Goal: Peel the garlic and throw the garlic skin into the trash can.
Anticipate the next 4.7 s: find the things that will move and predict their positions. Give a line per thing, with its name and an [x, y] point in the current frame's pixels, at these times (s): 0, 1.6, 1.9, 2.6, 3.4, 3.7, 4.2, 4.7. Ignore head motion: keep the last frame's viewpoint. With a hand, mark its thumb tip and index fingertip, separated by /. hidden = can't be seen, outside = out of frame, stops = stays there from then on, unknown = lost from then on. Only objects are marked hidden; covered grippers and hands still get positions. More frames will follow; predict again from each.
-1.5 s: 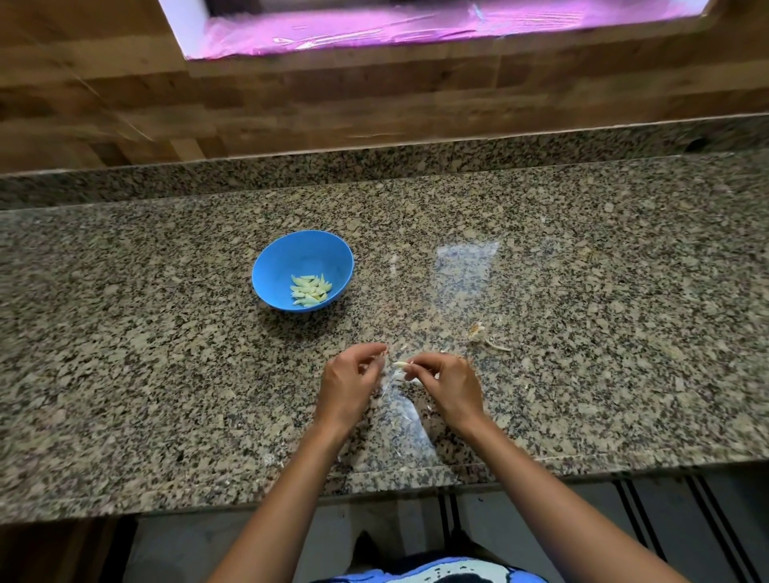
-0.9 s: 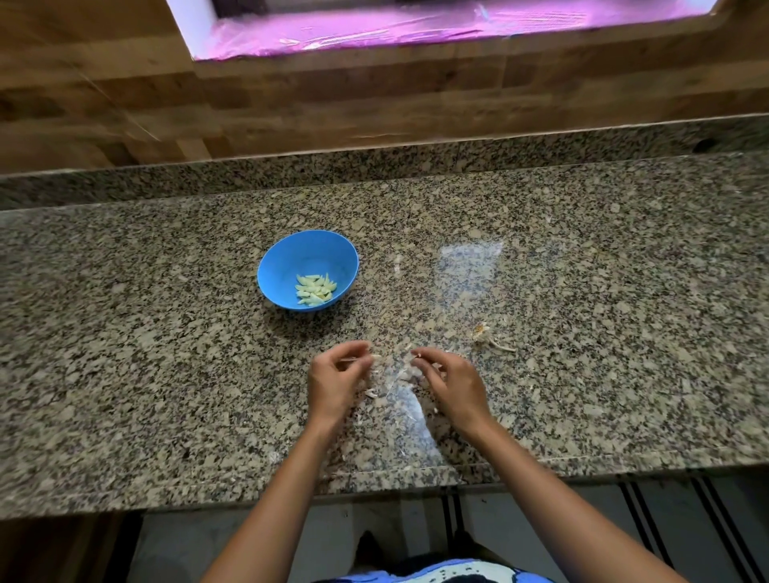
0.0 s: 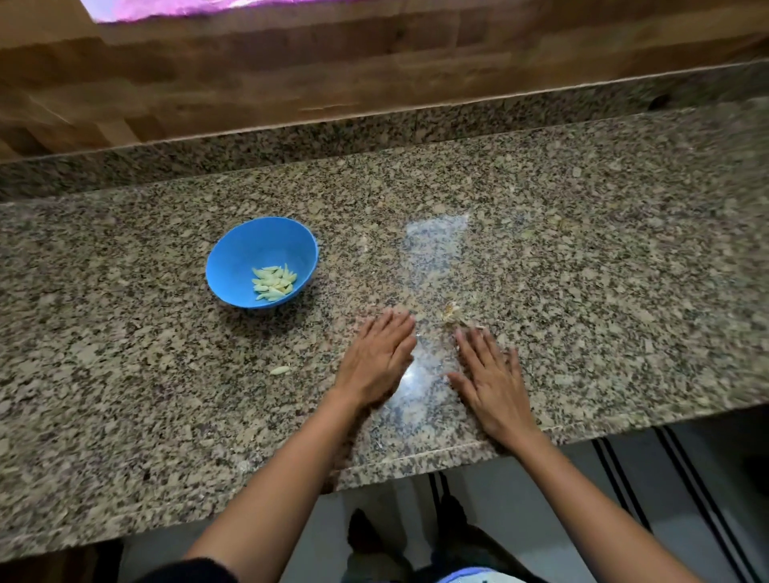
bunch of garlic skins with dry stalk: [454, 317] [404, 357] [432, 371] [496, 402] [392, 401] [333, 433] outside outside
left hand: [415, 334]/[412, 310] [413, 374]/[429, 366] [413, 371]/[426, 355] [424, 419]/[397, 342] [258, 451]/[268, 442] [216, 461]/[217, 457] outside outside
right hand: [452, 370]/[462, 326] [413, 350]/[405, 354] [405, 355]/[391, 352] [504, 375]/[488, 365] [390, 371]/[390, 374] [324, 397]/[324, 412] outside outside

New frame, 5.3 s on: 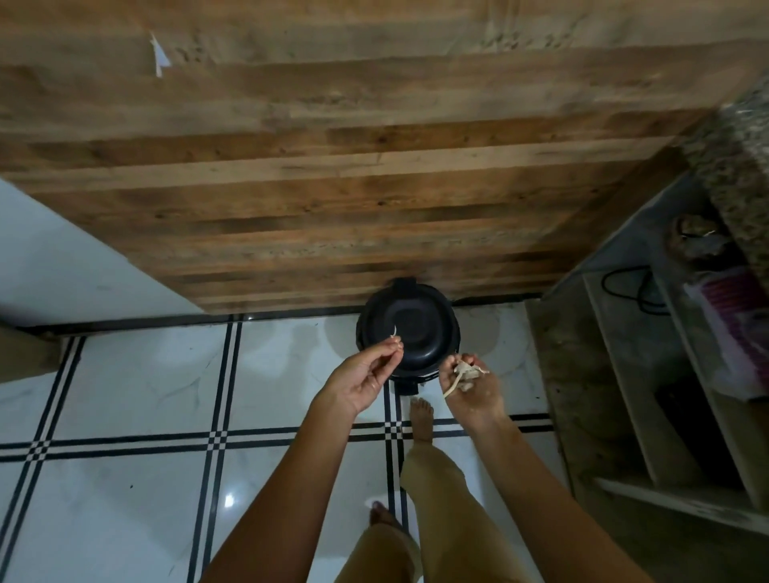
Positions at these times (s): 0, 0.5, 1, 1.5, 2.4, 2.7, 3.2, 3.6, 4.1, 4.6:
left hand: [398, 347]/[401, 342] [393, 346]/[396, 348] [403, 323]/[402, 327] [428, 341]/[426, 328] outside outside outside outside outside outside

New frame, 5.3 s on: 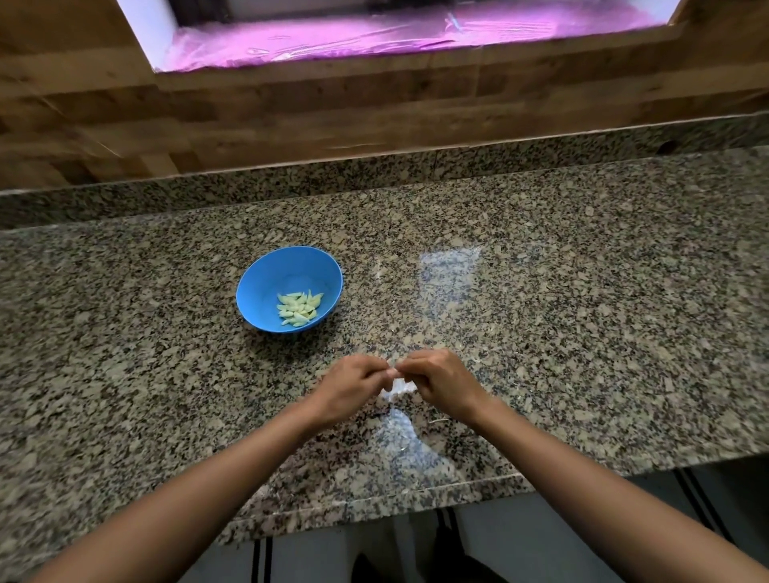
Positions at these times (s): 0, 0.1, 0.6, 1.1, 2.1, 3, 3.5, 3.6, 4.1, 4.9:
left hand: [392, 367]/[388, 389] [391, 364]/[394, 381] [392, 372]/[392, 390] [395, 383]/[396, 376] [387, 390]/[388, 376] [392, 387]/[389, 371] [389, 388]/[386, 372] [389, 387]/[386, 372] [385, 384]/[383, 369] [394, 379]/[391, 365]
right hand: [397, 366]/[392, 370] [400, 360]/[394, 367] [400, 382]/[396, 389] [397, 384]/[391, 393] [399, 387]/[396, 381] [401, 383]/[396, 381] [399, 380]/[396, 383] [397, 382]/[394, 390] [399, 374]/[391, 381] [397, 384]/[394, 381]

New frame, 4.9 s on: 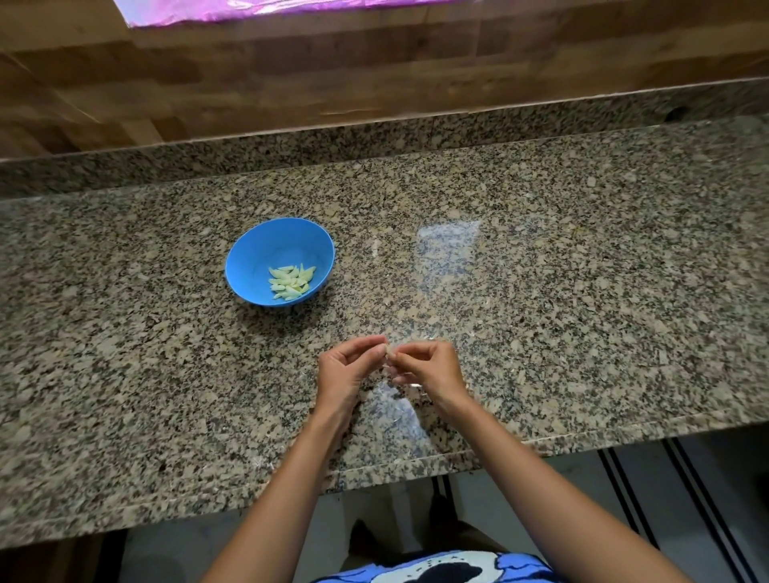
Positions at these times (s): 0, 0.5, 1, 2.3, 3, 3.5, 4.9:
small garlic clove: [388, 350] [387, 352] [392, 355] [304, 359] stops
handful of garlic skin flakes: hidden hidden hidden hidden [583, 366] [577, 399] [617, 395]
left hand: [387, 352]/[383, 338] [382, 350]/[385, 348] [388, 350]/[391, 350] [394, 343]/[353, 311] [394, 422]/[389, 359] [467, 390]/[431, 327] [529, 401]/[552, 381]
right hand: [390, 356]/[387, 353] [392, 353]/[388, 353] [399, 355]/[393, 365] [481, 358]/[476, 356] [580, 360]/[587, 357] [576, 391]/[580, 385] [629, 382]/[610, 377]

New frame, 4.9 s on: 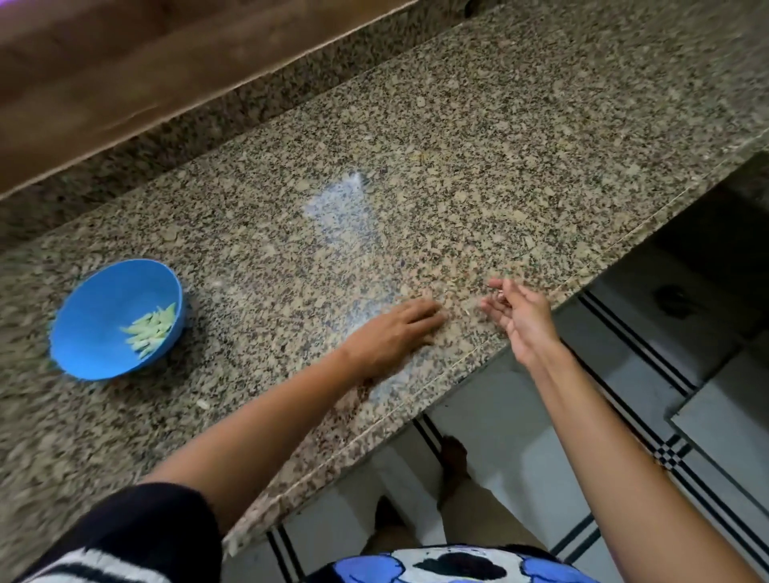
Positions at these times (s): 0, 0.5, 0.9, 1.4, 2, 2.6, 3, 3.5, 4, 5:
handful of garlic skin flakes: [499, 296] [423, 366] [404, 372] [380, 379] [447, 308] [332, 376] [292, 395] outside outside outside
left hand: [432, 337]/[446, 308] [339, 393]/[339, 390] [346, 400]/[362, 394] [284, 429]/[278, 379] [396, 355]/[406, 330] [309, 384]/[305, 360] [194, 413]/[180, 395] outside outside outside
right hand: [503, 280]/[487, 283] [417, 346]/[415, 356] [355, 371]/[340, 376] [373, 352]/[375, 355] [435, 282]/[440, 283] [312, 361]/[310, 362] [270, 382]/[269, 380] outside outside outside

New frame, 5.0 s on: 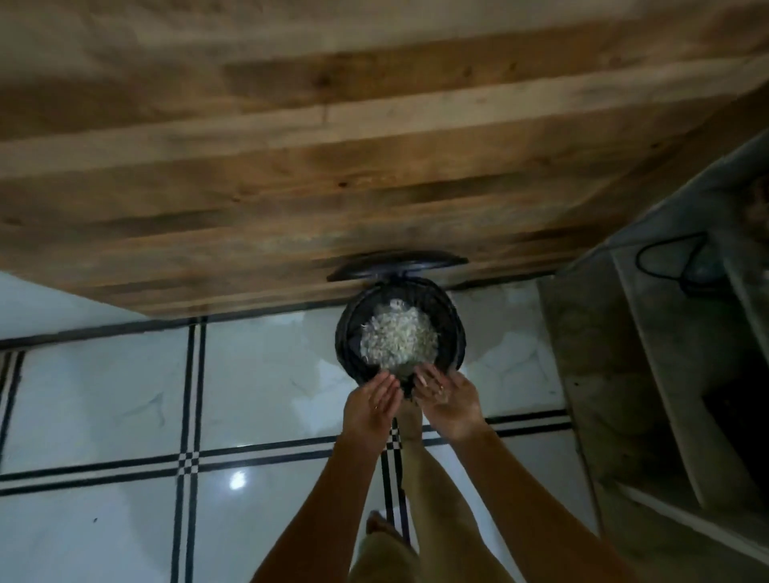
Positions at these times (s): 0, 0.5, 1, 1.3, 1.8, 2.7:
right hand: [442, 362]/[424, 366] [425, 333]/[427, 332] [436, 316]/[412, 329] [514, 372]/[495, 371] unknown

